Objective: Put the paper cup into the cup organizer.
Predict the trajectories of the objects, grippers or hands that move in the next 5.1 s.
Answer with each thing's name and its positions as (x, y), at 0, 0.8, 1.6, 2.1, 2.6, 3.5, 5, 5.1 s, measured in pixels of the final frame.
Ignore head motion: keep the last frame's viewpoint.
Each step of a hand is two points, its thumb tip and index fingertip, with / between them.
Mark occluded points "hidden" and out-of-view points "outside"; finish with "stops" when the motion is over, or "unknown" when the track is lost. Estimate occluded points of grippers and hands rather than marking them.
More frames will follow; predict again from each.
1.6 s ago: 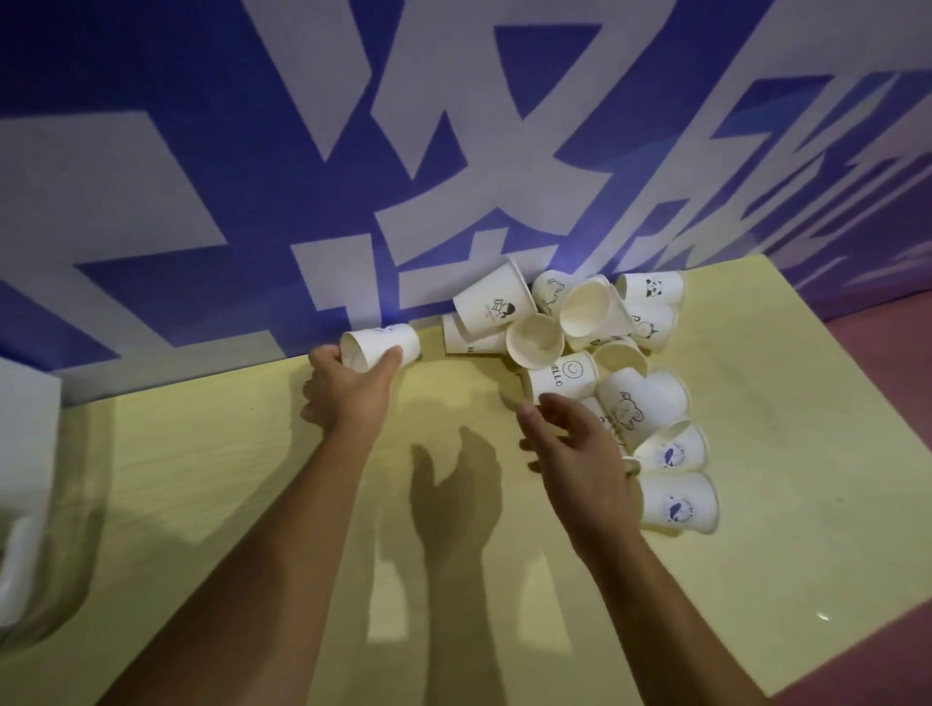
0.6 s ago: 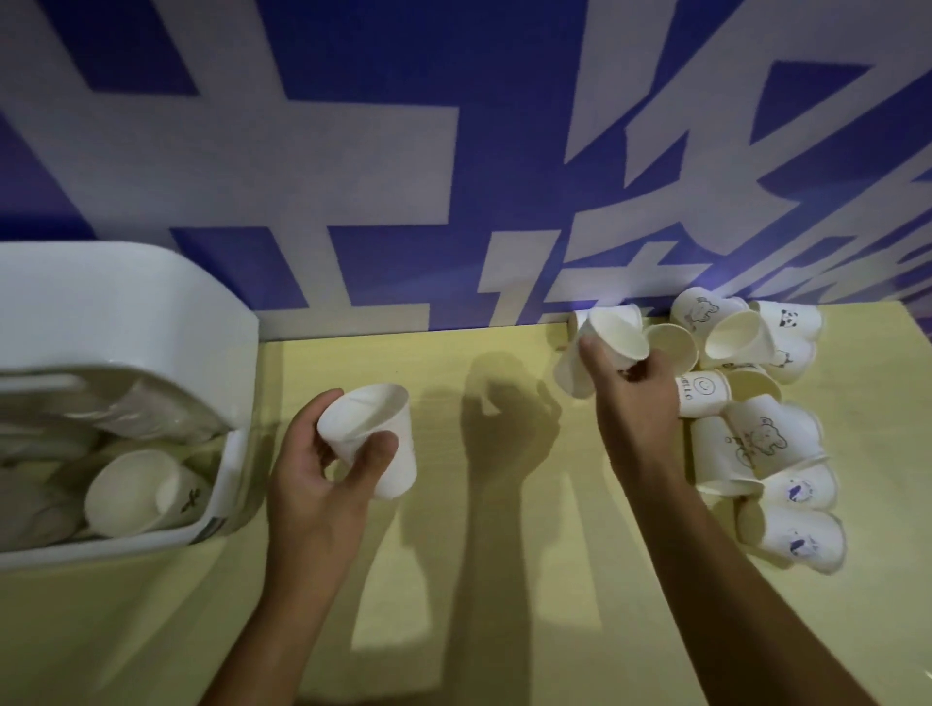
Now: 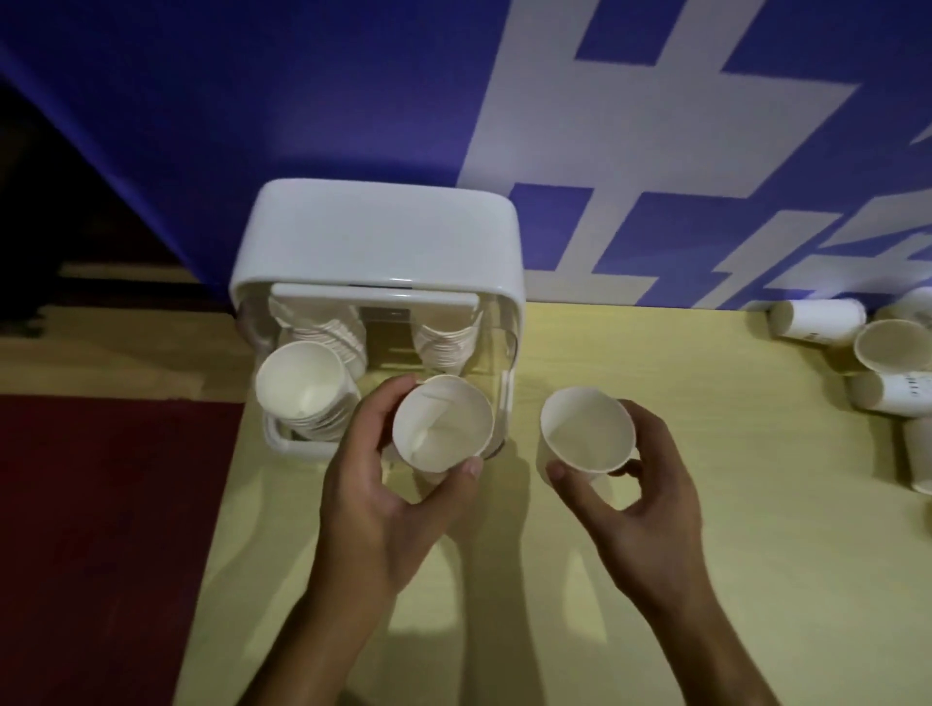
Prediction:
white paper cup: (443, 426) (444, 403) hidden hidden hidden hidden hidden hidden
white paper cup with cartoon figure: (587, 434) (558, 437) (453, 385) (443, 403) stops
white paper cup with animal drawing: outside outside outside outside outside outside (696, 381) (615, 401)
white paper cup with bear drawing: outside outside outside outside outside outside (845, 383) (760, 390)
left hand: (473, 462)/(424, 382) (472, 427)/(432, 371) (407, 383)/(419, 351) (410, 401)/(427, 383) (422, 419)/(421, 393) outside (737, 422)/(693, 331) (655, 443)/(608, 352)
right hand: (557, 471)/(597, 411) (528, 478)/(561, 413) (417, 431)/(464, 359) (422, 434)/(465, 378) (486, 433)/(524, 392) outside (858, 398)/(887, 351) (758, 417)/(798, 353)

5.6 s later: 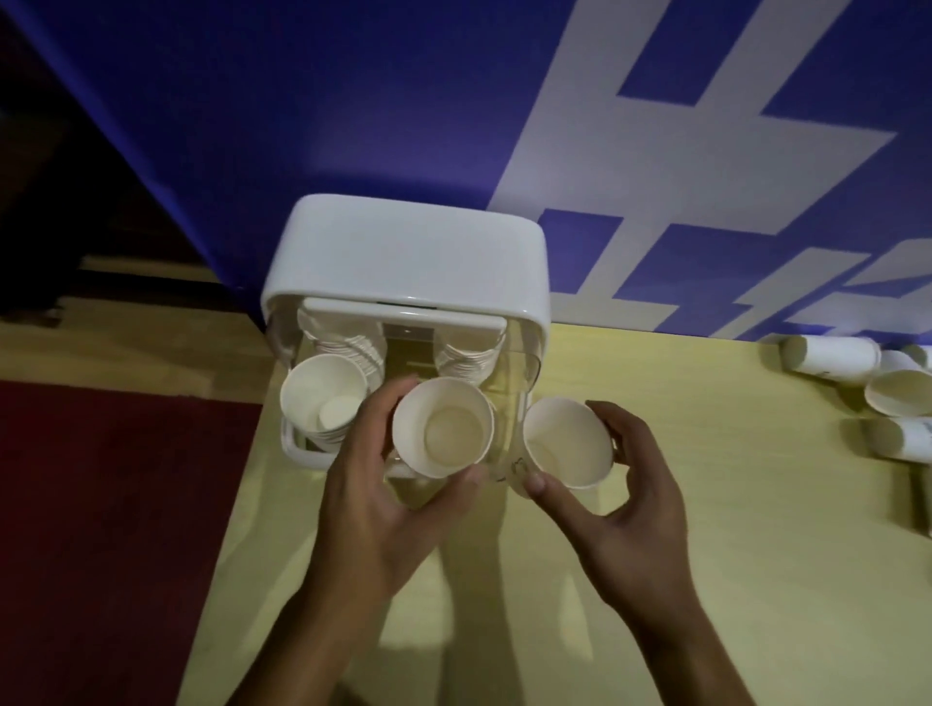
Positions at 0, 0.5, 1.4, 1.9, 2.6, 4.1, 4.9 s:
white paper cup with animal drawing: (443, 428) (463, 422) hidden hidden hidden hidden hidden
white paper cup with bear drawing: (564, 444) (571, 440) (467, 415) (465, 424) hidden hidden (470, 429)
white paper cup with dark print: outside outside outside outside outside (913, 486) (433, 467)
white paper cup with blue whale: outside outside outside outside outside outside (554, 470)
left hand: (479, 473)/(424, 380) (488, 455)/(447, 383) (422, 405)/(443, 370) (428, 411)/(444, 379) (794, 463)/(787, 440) outside/(895, 451) (468, 513)/(426, 428)
right hand: (531, 484)/(579, 412) (553, 472)/(582, 406) (434, 450)/(483, 382) (439, 450)/(484, 392) (841, 513)/(849, 485) outside (517, 527)/(569, 455)

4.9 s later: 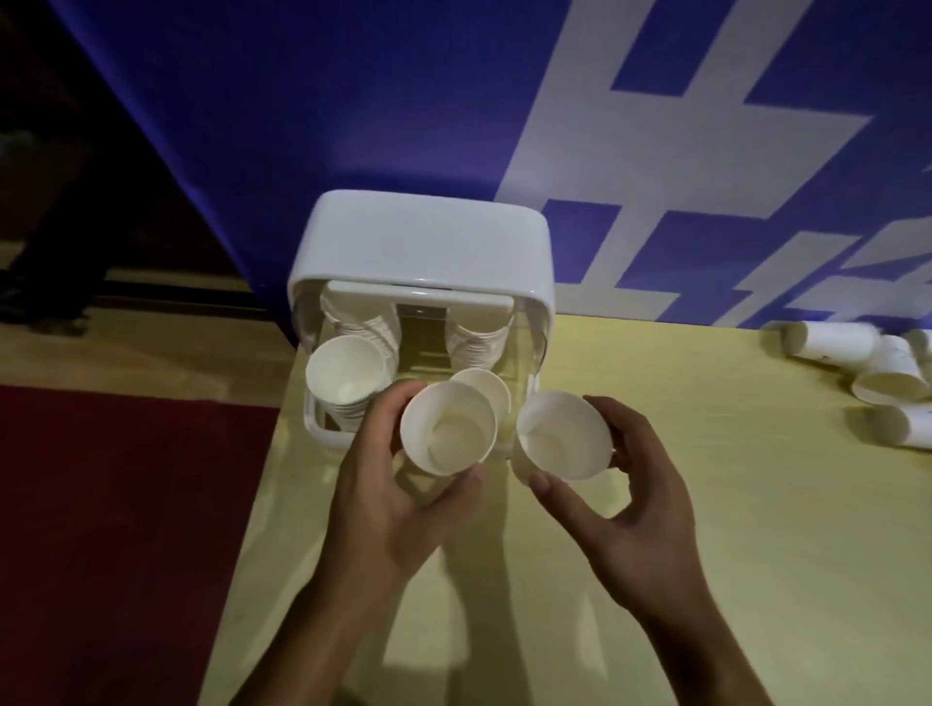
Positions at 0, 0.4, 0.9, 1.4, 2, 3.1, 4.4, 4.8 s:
white paper cup with dark print: (449, 428) (469, 364) (477, 395) hidden hidden hidden hidden hidden
white paper cup with blue whale: (561, 438) (562, 404) (574, 397) (506, 367) (476, 397) hidden (477, 393) (477, 393)
white paper cup with small print: outside outside outside outside outside outside (782, 424) (512, 430)
white paper cup with blue whale: outside outside outside outside outside outside outside (637, 450)
left hand: (482, 470)/(441, 392) (496, 398)/(443, 331) (502, 432)/(465, 366) (448, 360)/(464, 328) (445, 392)/(456, 365) outside (773, 456)/(721, 376) (540, 484)/(487, 388)
right hand: (527, 480)/(573, 415) (546, 439)/(576, 387) (560, 429)/(586, 380) (480, 409)/(524, 346) (454, 428)/(495, 378) outside (929, 452)/(915, 430) (606, 473)/(643, 419)

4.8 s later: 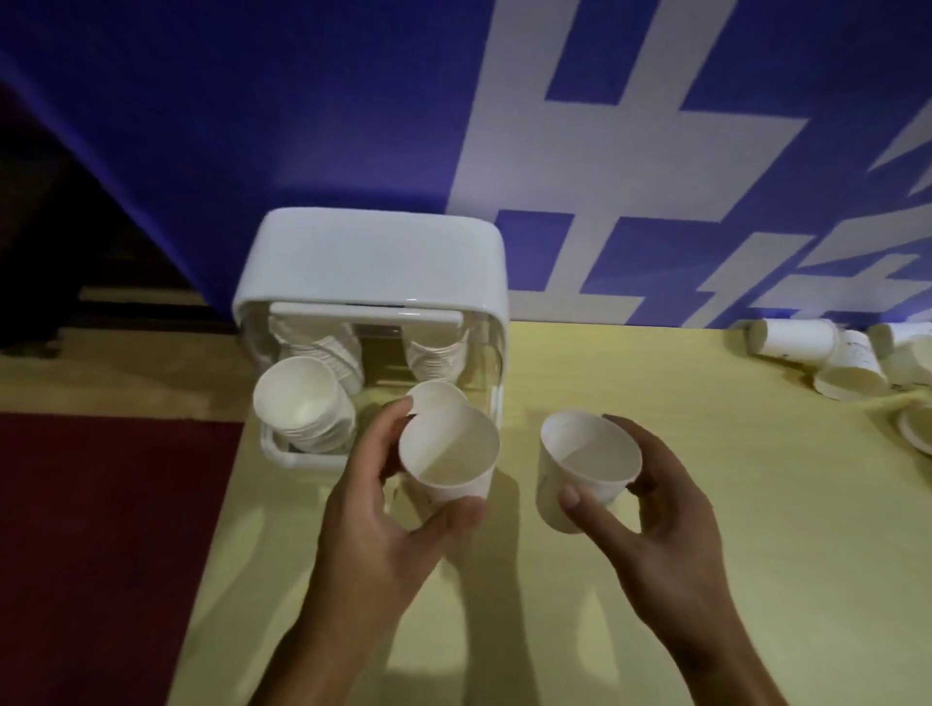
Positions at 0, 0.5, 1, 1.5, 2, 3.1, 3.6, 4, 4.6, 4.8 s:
white paper cup with small print: (449, 454) (416, 393) (429, 407) (424, 408) hidden hidden hidden hidden hidden hidden
white paper cup with blue whale: (584, 466) (517, 431) (524, 428) (496, 383) (435, 404) hidden hidden hidden (443, 416) (443, 416)
white paper cup with blue whale: outside outside outside outside outside outside outside outside (797, 429) (641, 446)
white HELLO smiley paper cup: (871, 421) (871, 421) (871, 421) (871, 421) (871, 421) (871, 421) (871, 421) outside (888, 450) (727, 450)
left hand: (483, 507)/(427, 410) (449, 434)/(397, 348) (454, 440)/(421, 370) (398, 406)/(388, 359) (399, 399)/(415, 367) (811, 417)/(799, 390) outside/(898, 395) outside (836, 433)/(760, 378) (706, 480)/(620, 404)
right hand: (554, 491)/(591, 433) (505, 460)/(530, 409) (510, 457)/(535, 406) (469, 430)/(513, 370) (413, 444)/(454, 370) (847, 503)/(852, 485) outside outside (920, 427)/outside (752, 450)/(769, 414)

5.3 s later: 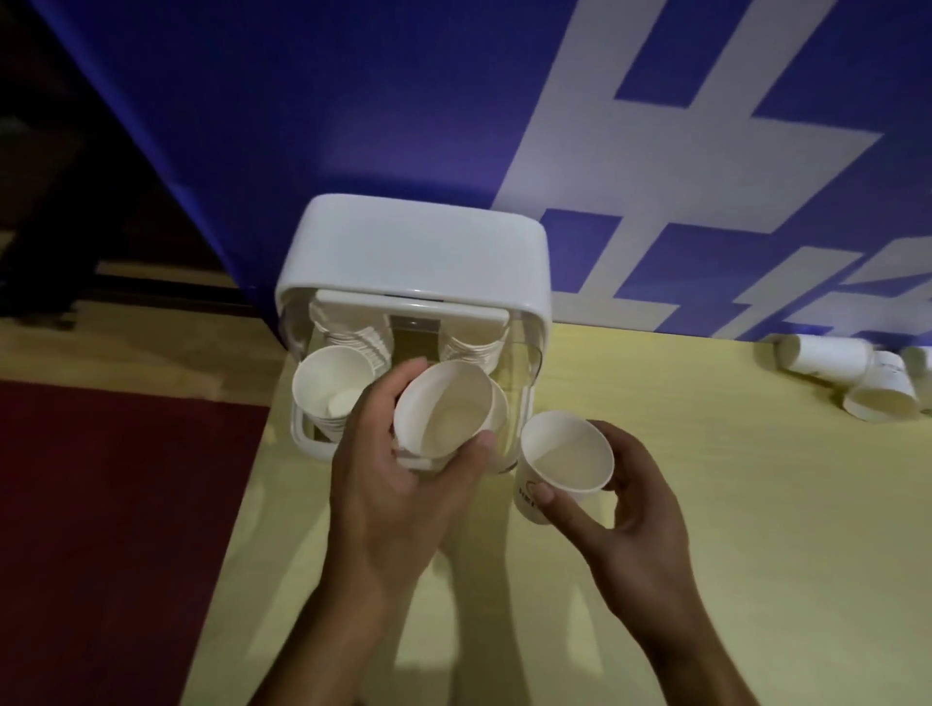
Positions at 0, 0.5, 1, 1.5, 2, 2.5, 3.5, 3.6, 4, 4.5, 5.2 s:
white paper cup with blue whale: (446, 412) (463, 381) (473, 400) (470, 401) hidden hidden hidden hidden hidden hidden hidden
white HELLO smiley paper cup: (561, 463) (575, 456) (565, 456) (564, 381) (479, 390) (472, 398) hidden hidden hidden hidden (534, 406)
white HELLO smiley paper cup: (881, 387) (881, 387) (881, 387) (881, 387) (881, 387) (881, 387) (881, 387) (878, 386) (887, 391) (861, 403) (662, 438)
white paper cup with black lettering: outside outside outside outside outside outside outside outside outside outside (830, 428)
left hand: (493, 444)/(438, 370) (495, 404)/(441, 343) (495, 427)/(456, 365) (460, 399)/(442, 353) (433, 381)/(457, 361) (434, 392)/(451, 362) (922, 416)/(832, 383) outside/(834, 391) (931, 417)/(858, 382) (917, 404)/(829, 351) (722, 454)/(639, 395)
right hand: (534, 494)/(569, 431) (557, 488)/(592, 417) (548, 487)/(580, 421) (530, 425)/(591, 352) (451, 430)/(495, 367) (451, 430)/(494, 372) outside outside outside outside (846, 425)/(855, 396)

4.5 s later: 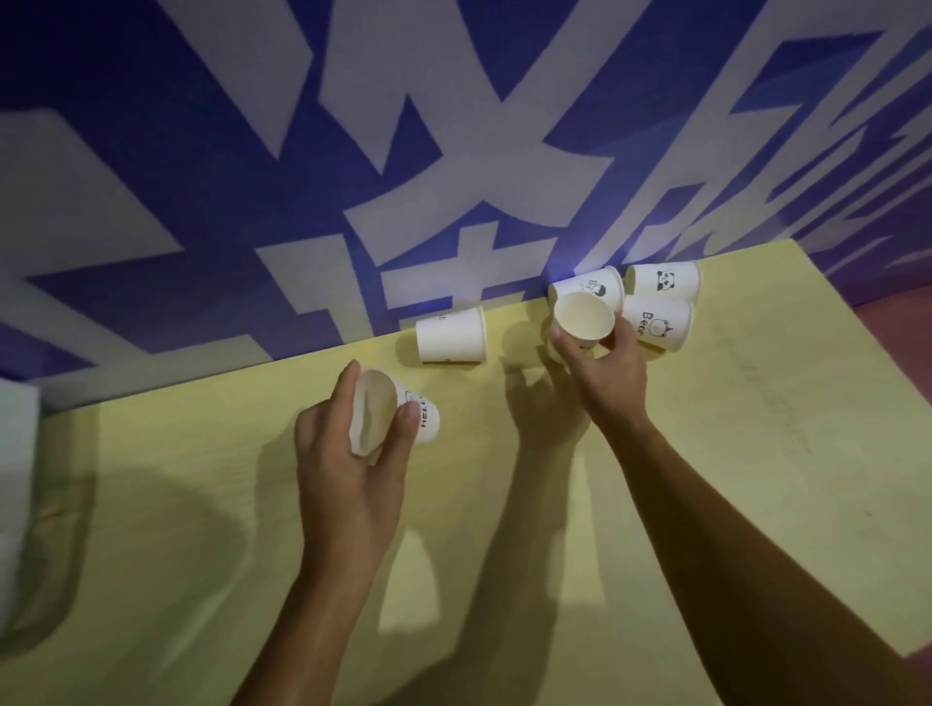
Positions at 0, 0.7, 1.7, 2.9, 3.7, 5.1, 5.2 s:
white HELLO smiley paper cup: (392, 415) outside outside hidden hidden hidden hidden
white paper cup with black lettering: (581, 322) (273, 498) outside outside outside hidden hidden
left hand: (409, 412)/(350, 360) outside outside outside outside (470, 367)/(460, 315) (474, 369)/(456, 315)
right hand: (554, 330)/(593, 309) (193, 531)/(283, 450) outside outside outside (681, 346)/(665, 381) (678, 309)/(654, 349)

